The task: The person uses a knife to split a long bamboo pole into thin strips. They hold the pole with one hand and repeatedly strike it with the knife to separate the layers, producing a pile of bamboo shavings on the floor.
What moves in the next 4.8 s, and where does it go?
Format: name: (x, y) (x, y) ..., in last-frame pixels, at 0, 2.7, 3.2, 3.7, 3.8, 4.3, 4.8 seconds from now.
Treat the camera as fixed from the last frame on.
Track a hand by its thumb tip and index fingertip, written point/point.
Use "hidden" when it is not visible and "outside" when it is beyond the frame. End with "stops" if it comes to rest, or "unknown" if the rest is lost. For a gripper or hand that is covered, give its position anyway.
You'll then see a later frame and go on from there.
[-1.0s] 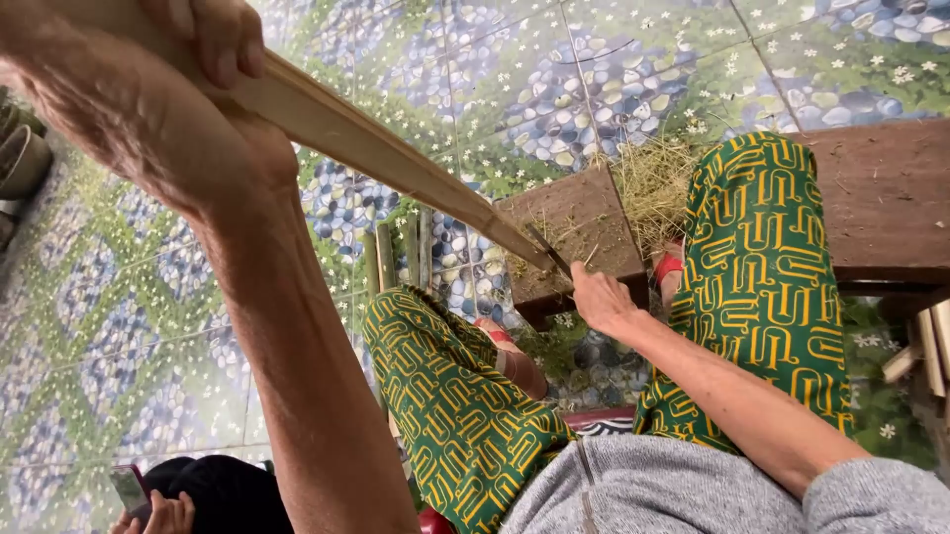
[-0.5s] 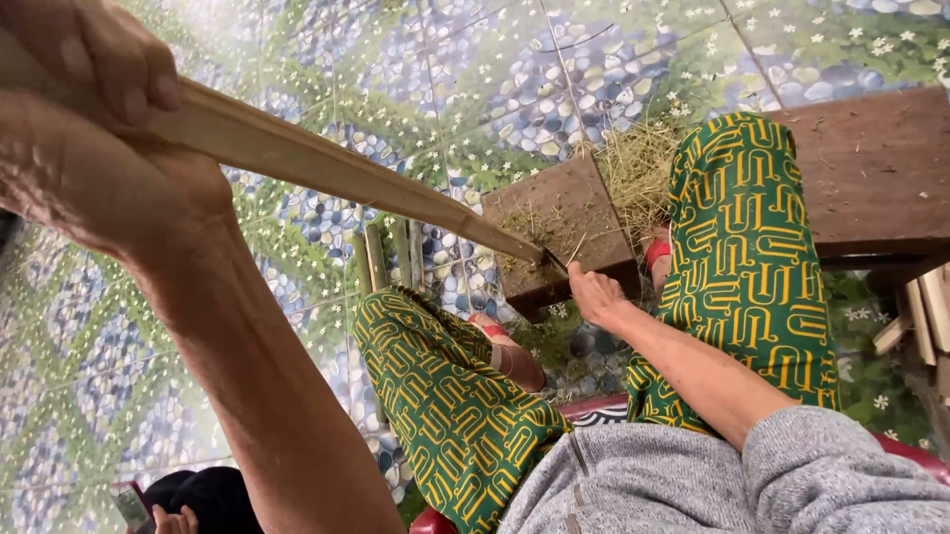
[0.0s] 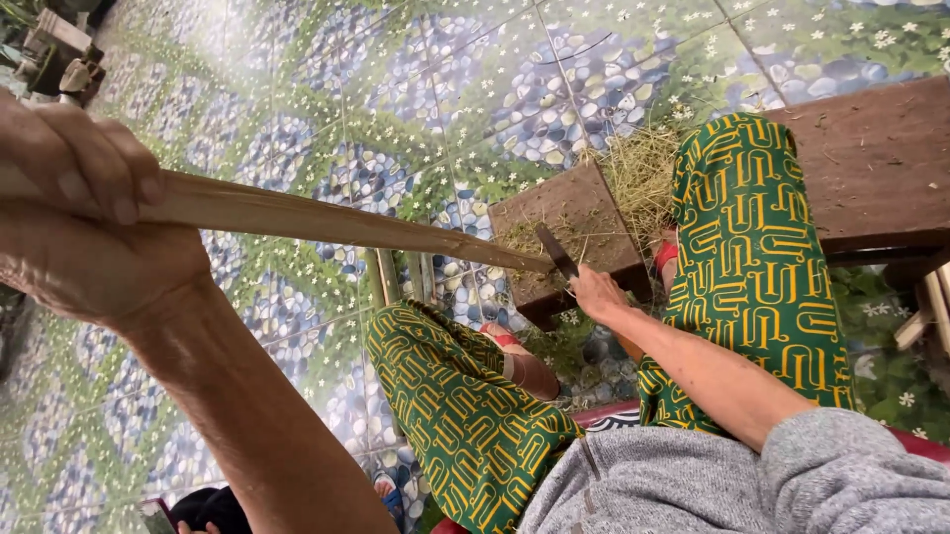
long split bamboo strip: (364, 228) hidden hidden hidden (389, 191) (386, 203) (382, 201)
knife with orange handle: (570, 270) (539, 260) (550, 268) (566, 269) (572, 268) (561, 279) (560, 279)
right hand: (574, 277)/(583, 288) (559, 287)/(558, 285) (565, 286)/(568, 290) (577, 285)/(581, 266) (578, 279)/(587, 259) (546, 258)/(556, 274) (541, 258)/(548, 277)

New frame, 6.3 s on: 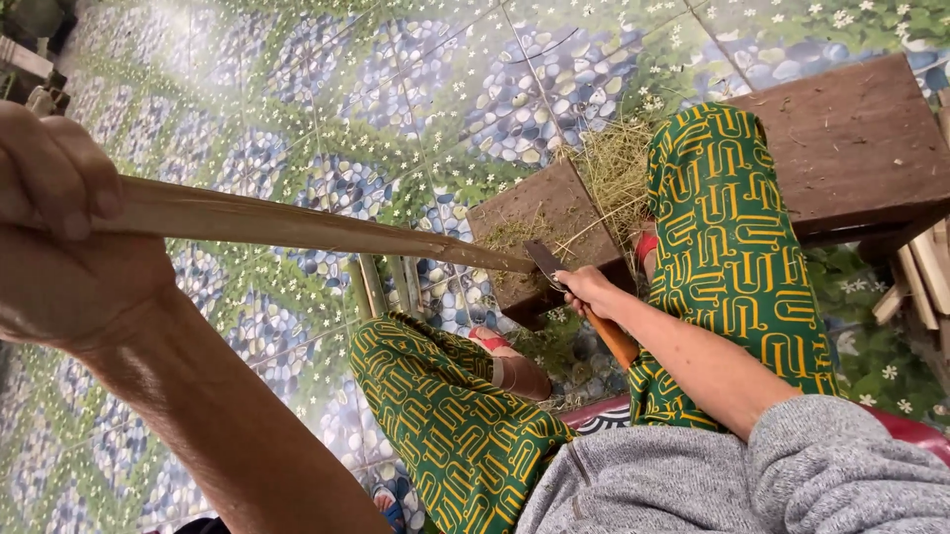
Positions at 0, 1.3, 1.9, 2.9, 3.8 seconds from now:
long split bamboo strip: (338, 233) (330, 223) (318, 225) (332, 228) (335, 244)
knife with orange handle: (564, 288) (553, 238) (532, 297) (540, 260) (542, 241)
left hand: outside/(21, 214) outside/(25, 200) outside/(32, 178) outside/(14, 209) outside/(54, 241)
right hand: (559, 275)/(563, 288) (530, 250)/(533, 233) (516, 273)/(525, 288) (518, 267)/(520, 257) (519, 242)/(527, 244)

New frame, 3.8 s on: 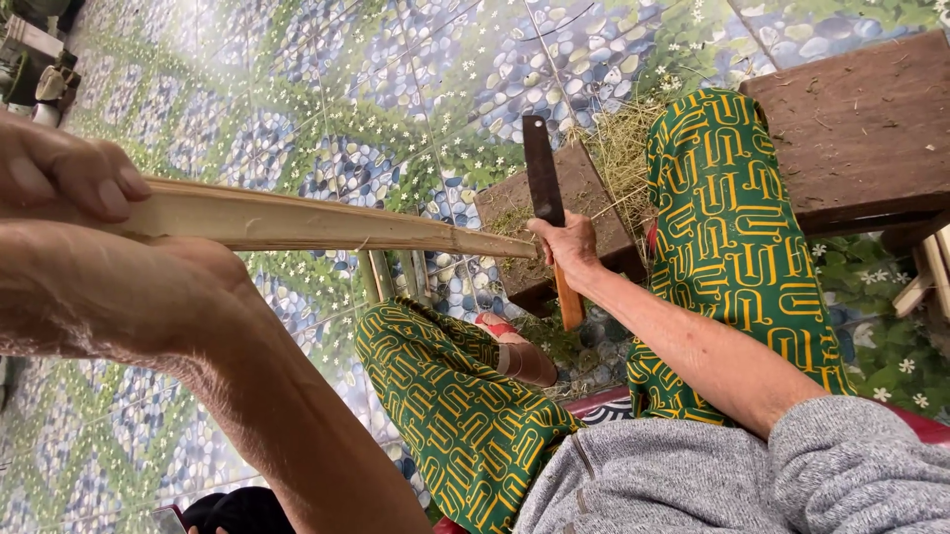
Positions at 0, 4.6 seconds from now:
long split bamboo strip: (338, 227) (298, 272)
knife with orange handle: (552, 225) (517, 296)
left hand: outside/(44, 221) outside/(5, 317)
right hand: (528, 227)/(537, 229) (500, 267)/(506, 287)

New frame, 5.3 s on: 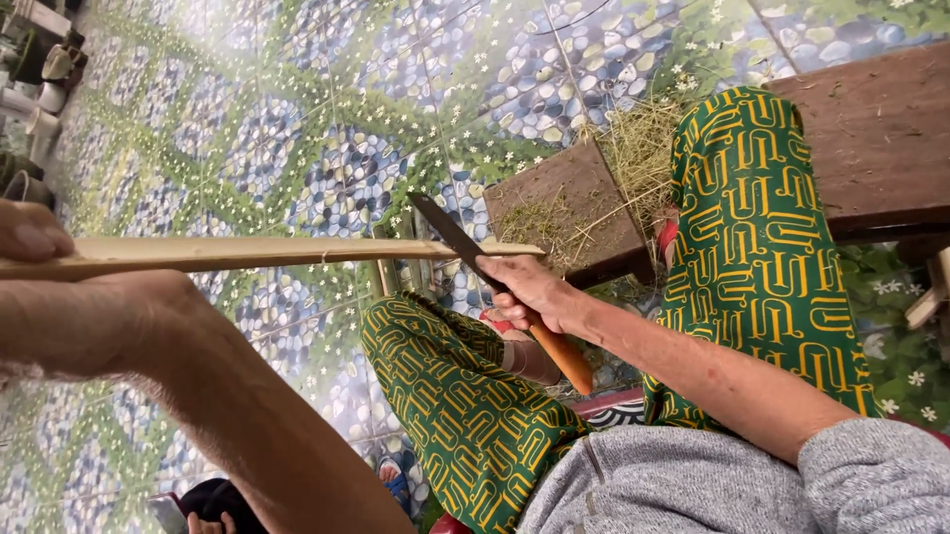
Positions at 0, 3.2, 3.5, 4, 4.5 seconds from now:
knife with orange handle: (502, 291) (531, 284) (519, 290) (528, 279) (522, 288)
left hand: outside/(2, 273) outside outside outside outside
right hand: (485, 264)/(486, 284) (508, 259)/(518, 279) (493, 259)/(509, 279) (498, 252)/(511, 269) (483, 254)/(495, 276)

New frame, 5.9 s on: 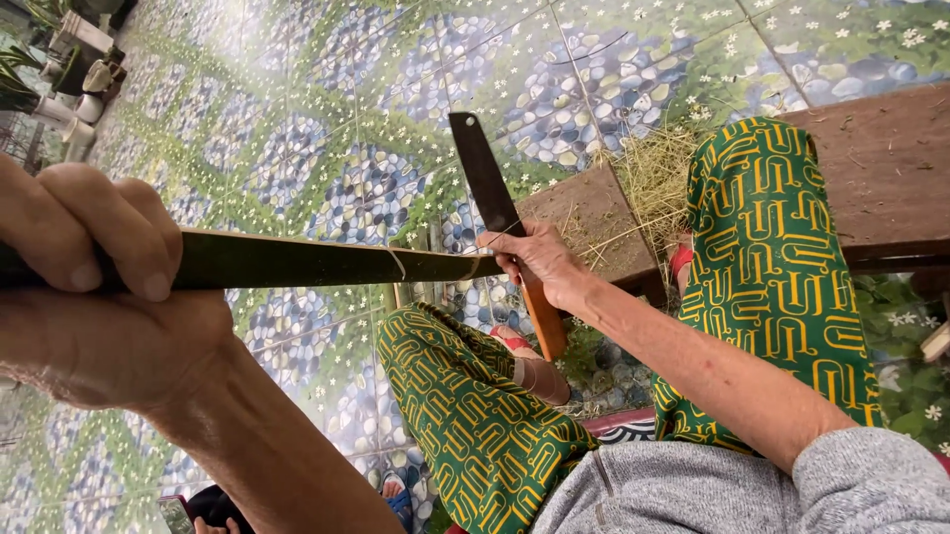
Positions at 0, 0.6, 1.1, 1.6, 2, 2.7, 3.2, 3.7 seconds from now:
knife with orange handle: (509, 237) (509, 241) (504, 238) (539, 221) (524, 245) (581, 201) (546, 199) (540, 208)
left hand: outside/(64, 283) outside/(61, 284) outside/(64, 285) (2, 243)/(57, 306) (12, 245)/(65, 311) (3, 265)/(58, 329) outside/(63, 290) outside/(69, 275)
right hand: (484, 243)/(490, 248) (492, 249)/(482, 249) (483, 251)/(491, 257) (517, 231)/(527, 233) (505, 263)/(514, 254) (554, 206)/(562, 207) (522, 211)/(511, 211) (511, 218)/(508, 219)

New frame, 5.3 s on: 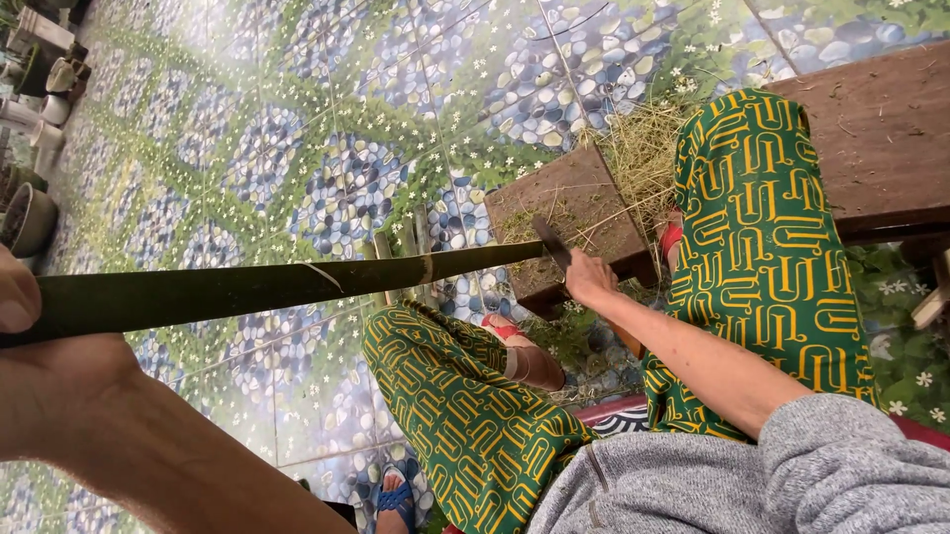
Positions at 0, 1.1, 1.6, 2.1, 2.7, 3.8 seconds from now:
knife with orange handle: (572, 270) (561, 261) (571, 281) (561, 284) (542, 279) (500, 285)
right hand: (578, 266)/(572, 273) (572, 260)/(575, 288) (562, 259)/(558, 270) (546, 259)/(544, 262) (520, 255)/(527, 270) (481, 258)/(474, 267)

